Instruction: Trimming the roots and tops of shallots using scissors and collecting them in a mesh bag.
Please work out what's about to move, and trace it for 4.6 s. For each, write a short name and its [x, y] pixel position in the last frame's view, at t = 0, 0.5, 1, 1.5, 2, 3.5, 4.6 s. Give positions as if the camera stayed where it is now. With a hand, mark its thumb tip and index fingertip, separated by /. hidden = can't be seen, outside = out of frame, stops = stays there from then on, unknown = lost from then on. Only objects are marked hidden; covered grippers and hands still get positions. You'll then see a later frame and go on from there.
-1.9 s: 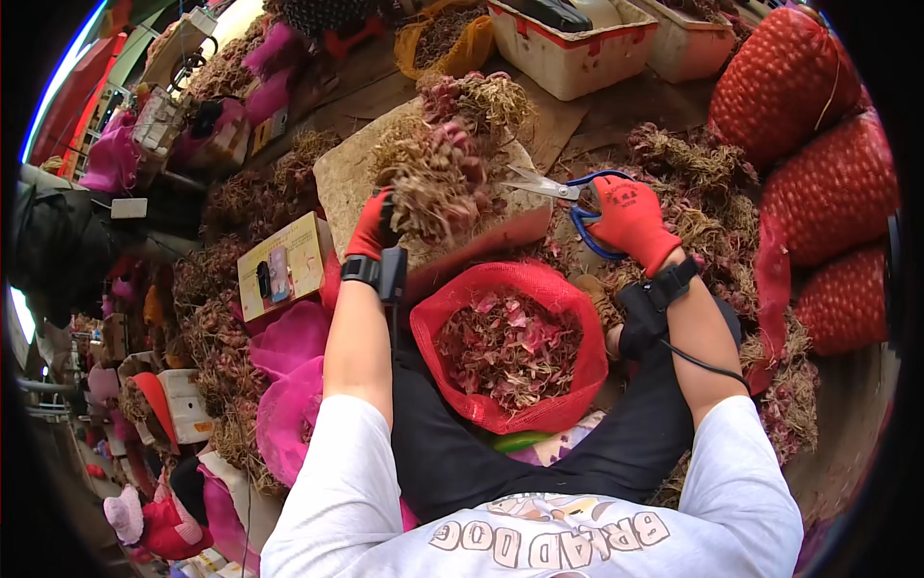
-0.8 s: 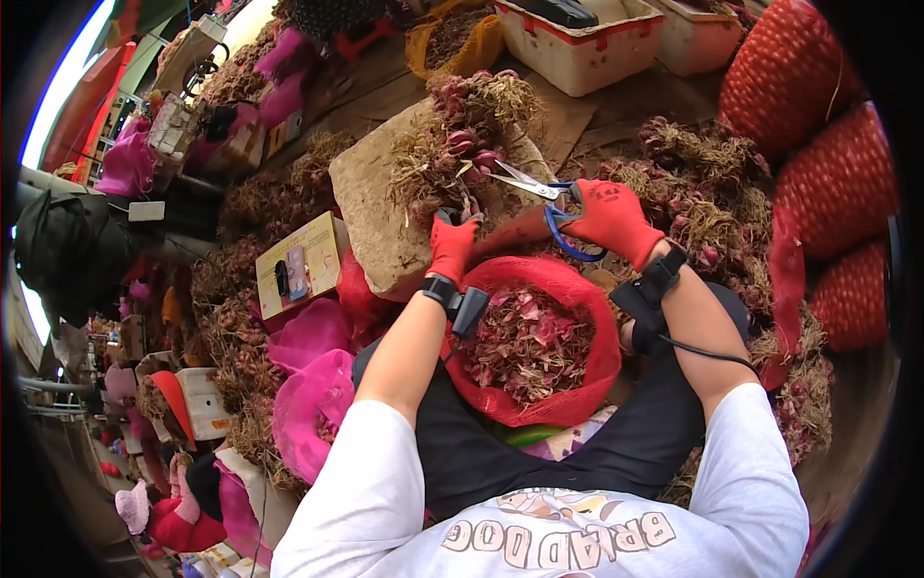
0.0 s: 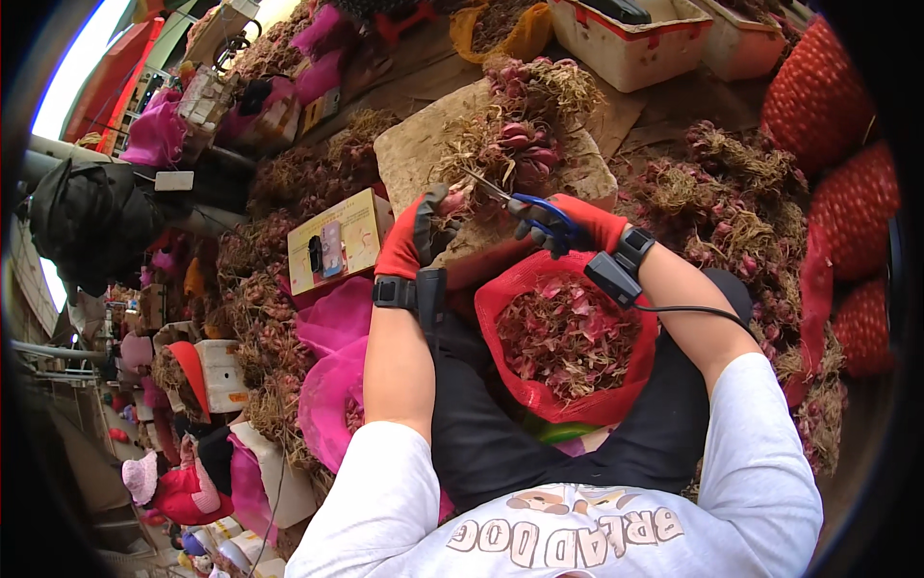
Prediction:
blue-handled scissors: [521, 204] [566, 231] [546, 224] [529, 219] [583, 264] [599, 355] [604, 367]
single shallot: [453, 201] [487, 227] [464, 227] [468, 227] [557, 283] [539, 302] [561, 333]
left hand: [439, 186]/[450, 188] [499, 229]/[500, 214] [467, 230]/[463, 212] [449, 210]/[465, 212] [550, 293]/[578, 284] [511, 285]/[545, 294] [545, 309]/[564, 331]
right hand: [528, 212]/[521, 229] [572, 236]/[579, 260] [551, 225]/[542, 238] [535, 230]/[537, 245] [576, 294]/[572, 292] [596, 378]/[616, 358] [596, 375]/[611, 373]

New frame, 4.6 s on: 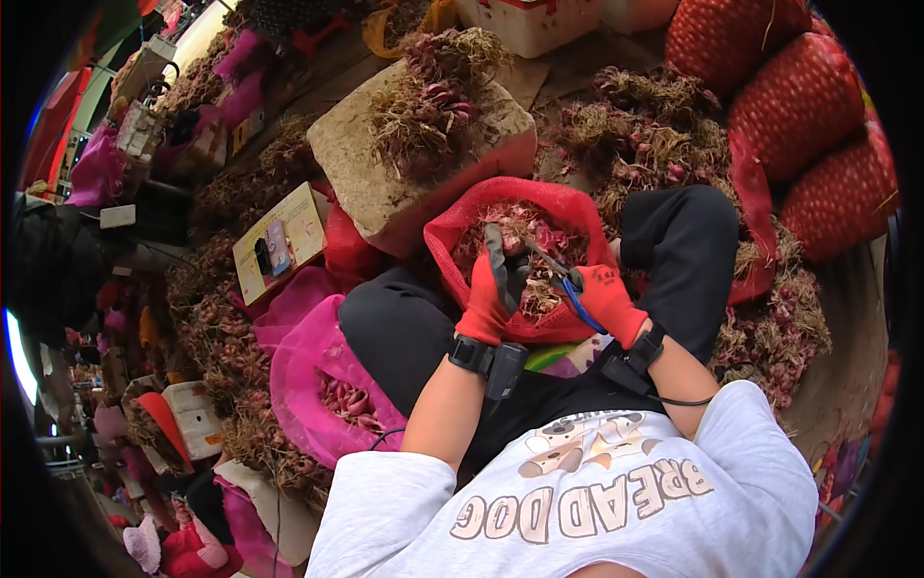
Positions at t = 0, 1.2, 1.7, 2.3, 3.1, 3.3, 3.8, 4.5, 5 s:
blue-handled scissors: [563, 277] [564, 274] [570, 277] [555, 267] [565, 250] [552, 220] [540, 223] [531, 257] [532, 223]
single shallot: [511, 243] [491, 249] [504, 243] [492, 235] [500, 235] [504, 243] [507, 230] [450, 222] [479, 222]
left hand: [490, 223]/[514, 241] [477, 249]/[482, 235] [497, 245]/[496, 222] [491, 246]/[481, 213] [479, 233]/[491, 218] [497, 246]/[506, 234] [494, 237]/[502, 227] [432, 226]/[447, 217] [467, 233]/[467, 215]
right hand: [558, 286]/[572, 283] [559, 295]/[577, 277] [561, 292]/[572, 296] [554, 286]/[571, 266] [558, 269]/[558, 255] [539, 239]/[531, 234] [523, 248]/[515, 242] [532, 272]/[542, 261] [529, 243]/[525, 231]

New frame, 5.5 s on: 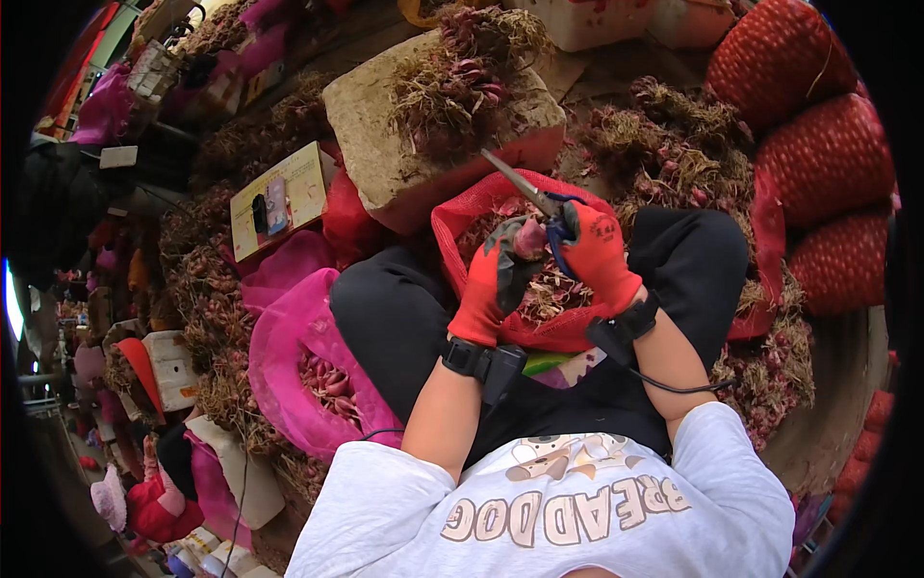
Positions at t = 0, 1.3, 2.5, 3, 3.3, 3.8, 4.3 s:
blue-handled scissors: [552, 211] [566, 223] [561, 234] [552, 220] [562, 207] [581, 202] [560, 206]
single shallot: [530, 238] [505, 228] [479, 218] [533, 248] [540, 244] [524, 246] [526, 233]
left hand: [534, 246]/[532, 223] [486, 219]/[500, 206] [464, 222]/[466, 199] [517, 241]/[529, 223] [524, 238]/[533, 220] [504, 228]/[528, 227] [531, 244]/[520, 202]
right hand: [552, 224]/[555, 212] [555, 245]/[558, 225] [551, 242]/[564, 241] [548, 232]/[547, 221] [555, 226]/[554, 211] [565, 215]/[565, 204] [556, 228]/[556, 213]

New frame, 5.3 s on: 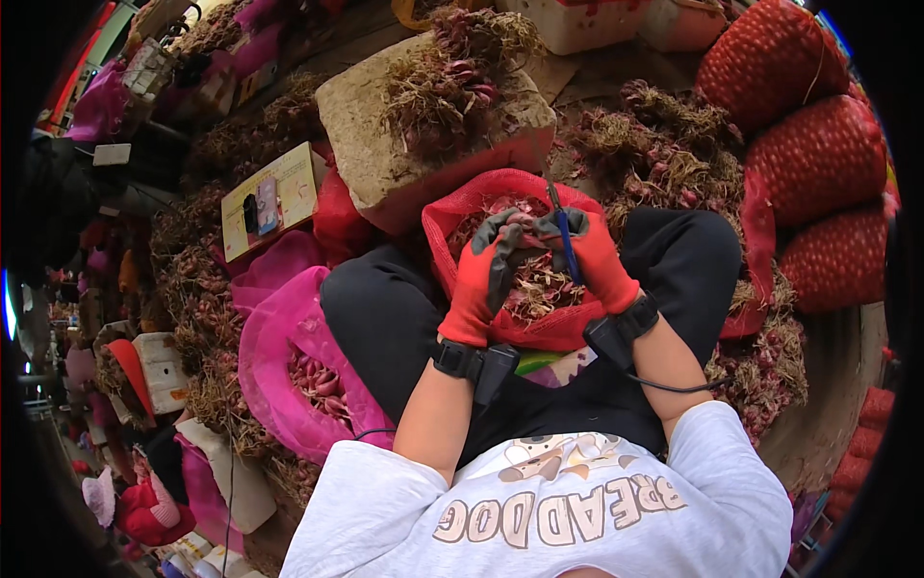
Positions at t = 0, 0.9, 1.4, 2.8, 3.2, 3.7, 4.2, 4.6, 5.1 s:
blue-handled scissors: [560, 220] [556, 220] [552, 202] [559, 199] [539, 231] [547, 234] [559, 232] [558, 237] [540, 248]
single shallot: [525, 227] [526, 223] [515, 227] [498, 228] [485, 230] [489, 228] [479, 206] [474, 207] [474, 212]
left hand: [509, 227]/[518, 214] [517, 237]/[511, 212] [501, 228]/[519, 221] [476, 214]/[502, 205] [460, 227]/[480, 200] [471, 226]/[487, 201] [480, 217]/[465, 180] [471, 209]/[472, 185] [480, 220]/[483, 199]
right hand: [543, 235]/[538, 228] [536, 231]/[532, 214] [550, 217]/[551, 201] [553, 221]/[561, 203] [545, 254]/[561, 229] [551, 251]/[564, 233] [552, 250]/[566, 234] [554, 250]/[558, 243] [533, 264]/[543, 259]

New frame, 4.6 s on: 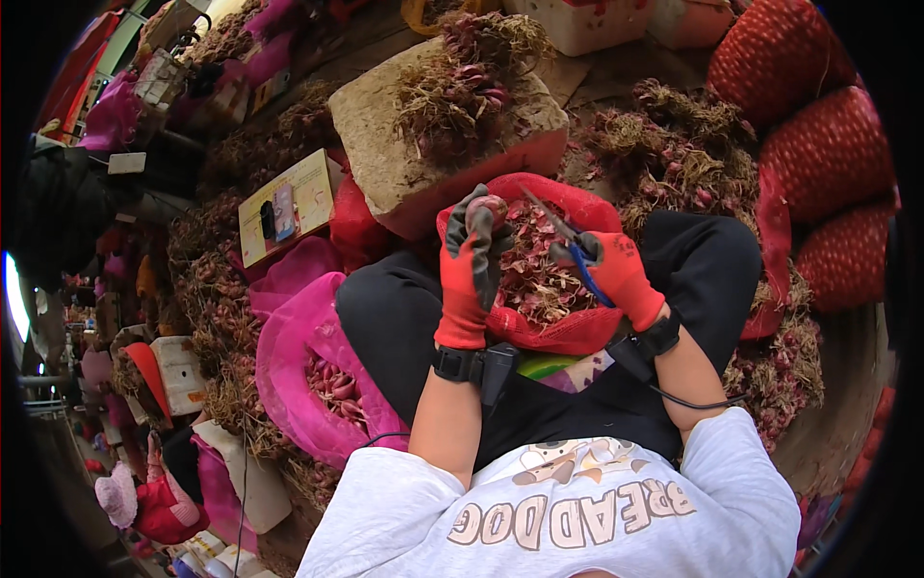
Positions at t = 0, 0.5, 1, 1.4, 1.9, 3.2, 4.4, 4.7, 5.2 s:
blue-handled scissors: [572, 240] [554, 252] [562, 245] [570, 242] [582, 238] [583, 233] [556, 255] [564, 253] [573, 237]
single shallot: [487, 212] [487, 217] [470, 218] [492, 222] [492, 229] [542, 248] [476, 231] [477, 227] [496, 237]
left hand: [483, 214]/[484, 190] [493, 225]/[495, 204] [474, 224]/[474, 201] [491, 230]/[497, 210] [495, 236]/[496, 208] [539, 244]/[546, 232] [452, 220]/[478, 222] [447, 217]/[474, 217] [467, 218]/[497, 228]
right hand: [567, 253]/[572, 246] [547, 267]/[557, 262] [572, 266]/[585, 254] [575, 262]/[579, 251] [589, 256]/[598, 243] [566, 245]/[560, 230] [571, 268]/[578, 255] [580, 268]/[587, 256] [578, 253]/[588, 240]

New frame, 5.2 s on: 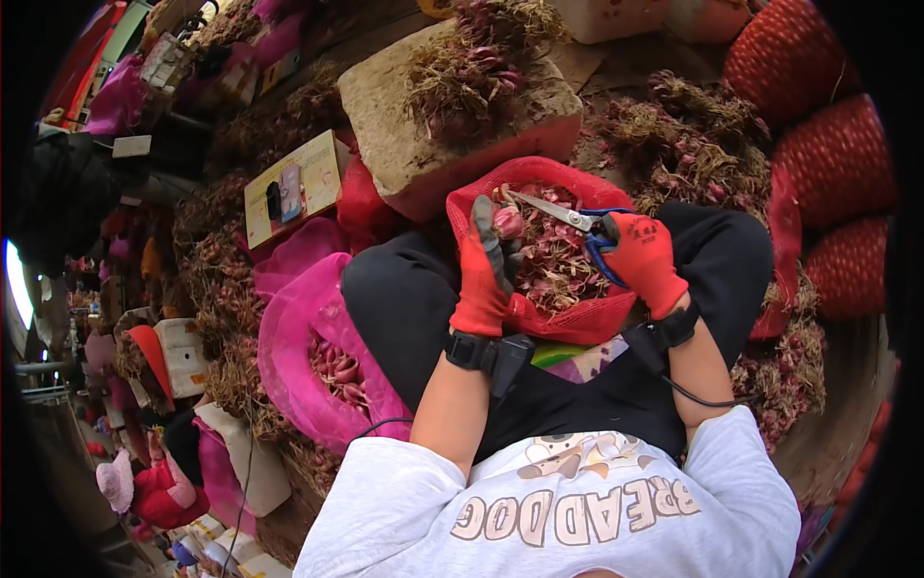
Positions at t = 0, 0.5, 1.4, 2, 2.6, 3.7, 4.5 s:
blue-handled scissors: [585, 224] [537, 251] [558, 230] [557, 251] [596, 215] [580, 215] [573, 205]
single shallot: [507, 221] [504, 215] [500, 205] [471, 202] [508, 202] [539, 217] [534, 229]
left hand: [478, 200]/[508, 212] [531, 228]/[546, 242] [475, 213]/[486, 196] [448, 210]/[453, 184] [477, 219]/[488, 186] [534, 234]/[538, 209] [556, 244]/[547, 233]
right hand: [590, 241]/[600, 228] [555, 259]/[560, 236] [558, 244]/[566, 236] [559, 263]/[563, 256] [579, 225]/[569, 221] [559, 222]/[555, 208] [563, 226]/[562, 208]

